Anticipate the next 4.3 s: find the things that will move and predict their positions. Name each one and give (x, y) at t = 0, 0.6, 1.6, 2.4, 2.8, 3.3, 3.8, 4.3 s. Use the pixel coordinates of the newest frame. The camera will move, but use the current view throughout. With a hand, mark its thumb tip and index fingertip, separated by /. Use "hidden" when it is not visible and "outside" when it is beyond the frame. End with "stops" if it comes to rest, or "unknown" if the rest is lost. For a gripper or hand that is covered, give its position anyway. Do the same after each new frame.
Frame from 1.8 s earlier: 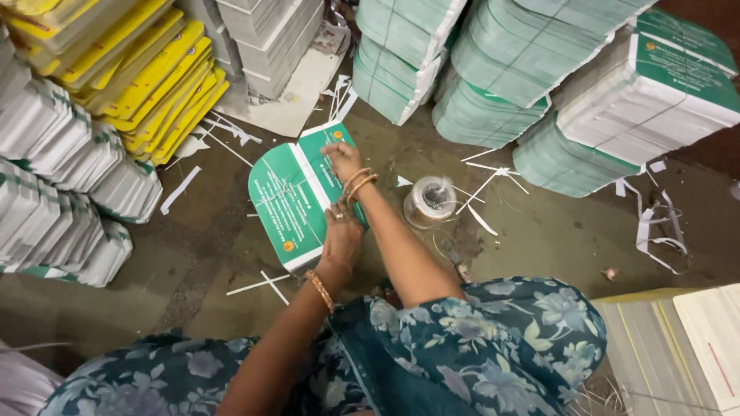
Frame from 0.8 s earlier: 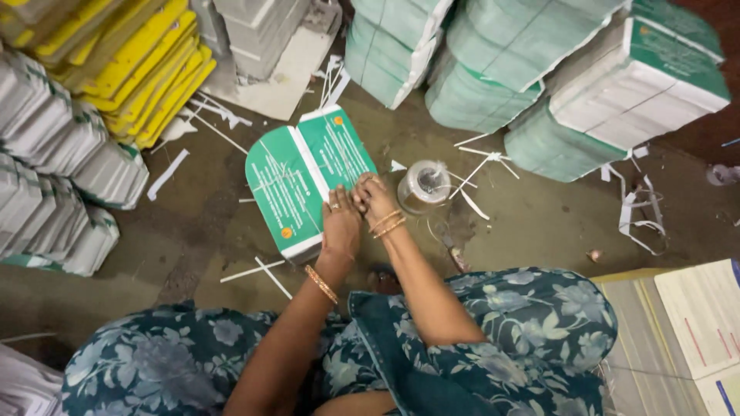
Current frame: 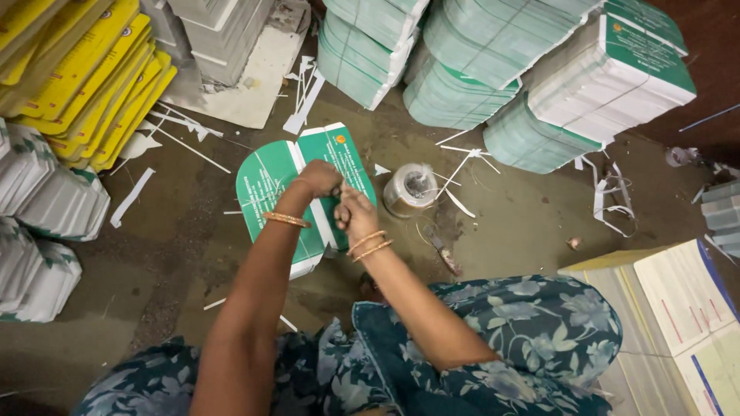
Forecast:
left hand: (339, 183)/(335, 191) (345, 186)/(339, 191) (353, 183)/(351, 193) (322, 159)/(311, 173) (319, 161)/(315, 178) (332, 180)/(329, 172) (336, 178)/(330, 168) (329, 172)/(326, 167)
right hand: (344, 193)/(341, 191) (358, 199)/(361, 199) (312, 127)/(308, 123) (327, 165)/(328, 164) (338, 172)/(334, 169) (339, 164)/(333, 148) (348, 169)/(343, 161) (341, 160)/(339, 161)

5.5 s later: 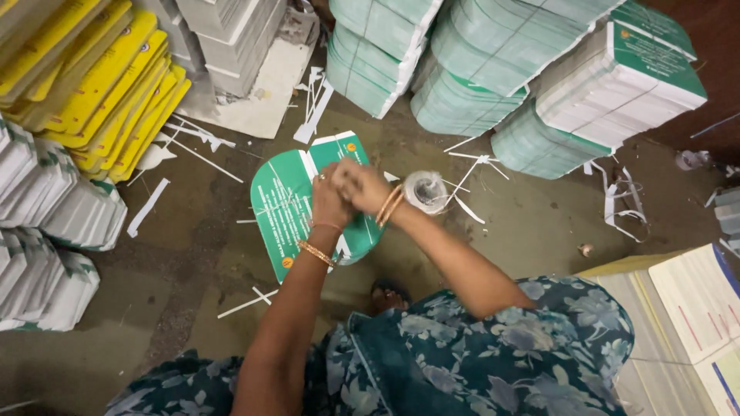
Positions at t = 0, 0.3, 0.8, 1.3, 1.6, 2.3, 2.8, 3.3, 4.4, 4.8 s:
tied bundle of green printed cards: (314, 206) (327, 214) (318, 200) (318, 212) (339, 170) (377, 147) (337, 128) stops
length of thin twine: hidden hidden hidden hidden hidden hidden hidden hidden (262, 258) (257, 293)
left hand: (356, 198)/(350, 180) (353, 191)/(352, 187) (220, 184)/(227, 190) (268, 246)/(288, 235) (302, 220)/(319, 213) (353, 211)/(348, 210) (256, 251)/(243, 241) (240, 370)/(224, 359) (189, 327)/(194, 330) (158, 412)/(159, 413)
right hand: (352, 178)/(347, 173) (394, 171)/(395, 164) (389, 208)/(382, 221) (384, 209)/(352, 207) (400, 185)/(373, 185) (422, 185)/(412, 170) (411, 168)/(409, 174) (391, 201)/(405, 190) (256, 265)/(239, 268) (260, 280)/(257, 282)

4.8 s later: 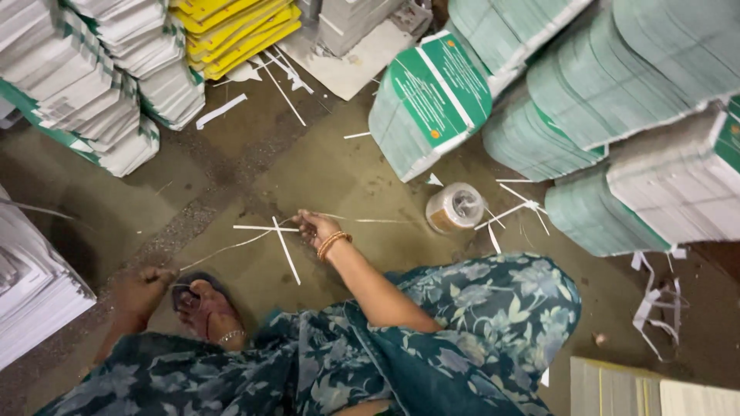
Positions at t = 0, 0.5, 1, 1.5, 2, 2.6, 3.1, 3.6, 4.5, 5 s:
stack of green printed cards: hidden hidden outside outside outside outside outside (190, 187) (229, 198) (247, 203)
length of thin twine: (295, 221) (285, 242) (244, 236) hidden hidden hidden hidden hidden (264, 283) (264, 283)
left hand: (172, 273)/(170, 276) (155, 330)/(155, 328) (52, 182)/(24, 175) outside outside outside outside (191, 240)/(140, 206) (149, 195)/(154, 185) (164, 199)/(168, 187)
right hand: (304, 210)/(299, 212) (284, 238)/(280, 240) (232, 217)/(235, 231) outside outside outside outside/(60, 68) (213, 196)/(203, 149) (232, 227)/(216, 165) (307, 153)/(302, 146)

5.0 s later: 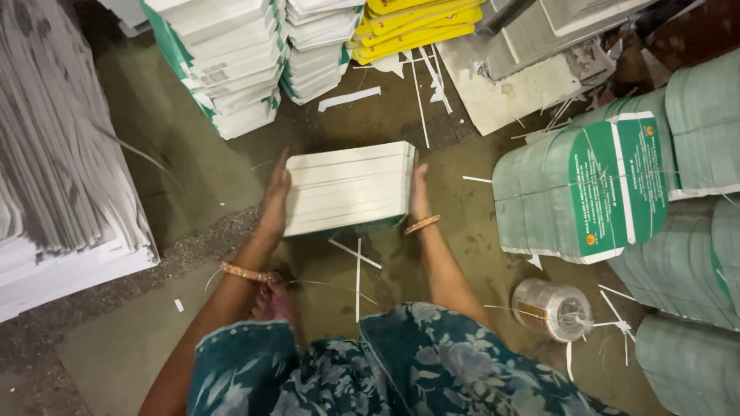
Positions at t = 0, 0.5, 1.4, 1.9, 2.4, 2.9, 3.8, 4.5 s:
left hand: (286, 167)/(283, 148) (272, 169)/(266, 153) (298, 160)/(277, 145) (297, 164)/(287, 152) (299, 167)/(283, 157) (297, 171)/(284, 164) (279, 179)/(283, 164) (330, 304)/(335, 279)
right hand: (429, 164)/(418, 148) (420, 172)/(411, 162) (423, 166)/(389, 170) (425, 163)/(423, 147) (391, 164)/(423, 130) (328, 241)/(336, 154) (339, 239)/(336, 159) (342, 221)/(348, 144)

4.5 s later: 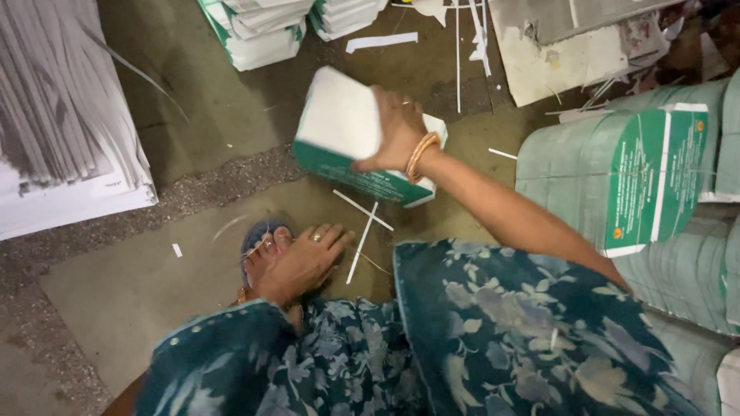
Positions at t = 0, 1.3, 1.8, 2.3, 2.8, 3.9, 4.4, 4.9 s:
stack of green printed cards: (365, 139) (377, 163) (375, 157) (376, 161) (376, 158) (370, 194) stops
length of thin twine: (356, 251) (326, 185) (427, 213) (427, 213) (435, 187) (447, 191) hidden hidden
left hand: (335, 262)/(342, 237) (319, 172)/(322, 165) (312, 164)/(302, 149) (362, 185)/(362, 198) (359, 190)/(356, 208) outside outside outside
right hand: (358, 177)/(377, 90) (405, 145)/(390, 145) (435, 152)/(424, 159) (422, 172)/(388, 174) (437, 191)/(436, 188) (399, 13)/(393, 14) outside outside

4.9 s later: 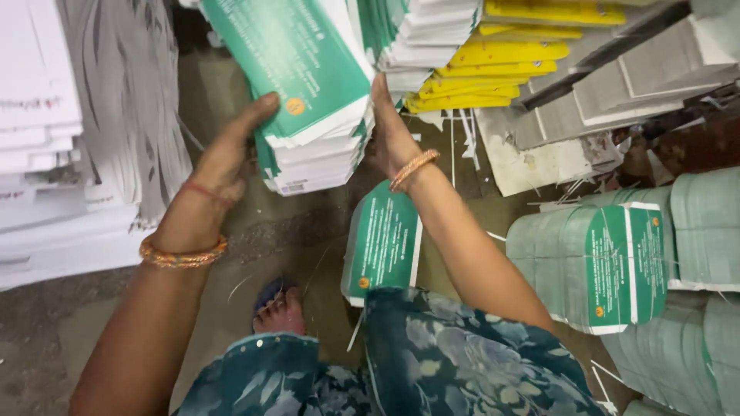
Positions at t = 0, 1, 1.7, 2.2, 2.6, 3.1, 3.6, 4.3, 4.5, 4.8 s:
stack of green printed cards: (298, 69) (411, 192) (416, 218) (423, 221) (419, 221) (412, 226) (408, 228) (401, 223) (403, 223) (407, 228)
left hand: (264, 92)/(272, 93) (345, 224)/(348, 175) (351, 209)/(342, 153) (371, 191)/(365, 165) (349, 169)/(353, 157) (356, 170)/(352, 164) (355, 178)/(345, 163) (348, 166)/(355, 173) (353, 165)/(346, 155) (362, 165)/(354, 141)
right hand: (386, 78)/(362, 84) (470, 260)/(491, 167) (408, 279)/(439, 193) (505, 231)/(501, 191) (519, 231)/(492, 196) (487, 221)/(474, 210) (475, 221)/(468, 208) (460, 216)/(462, 204) (462, 215)/(461, 203) (468, 216)/(467, 201)

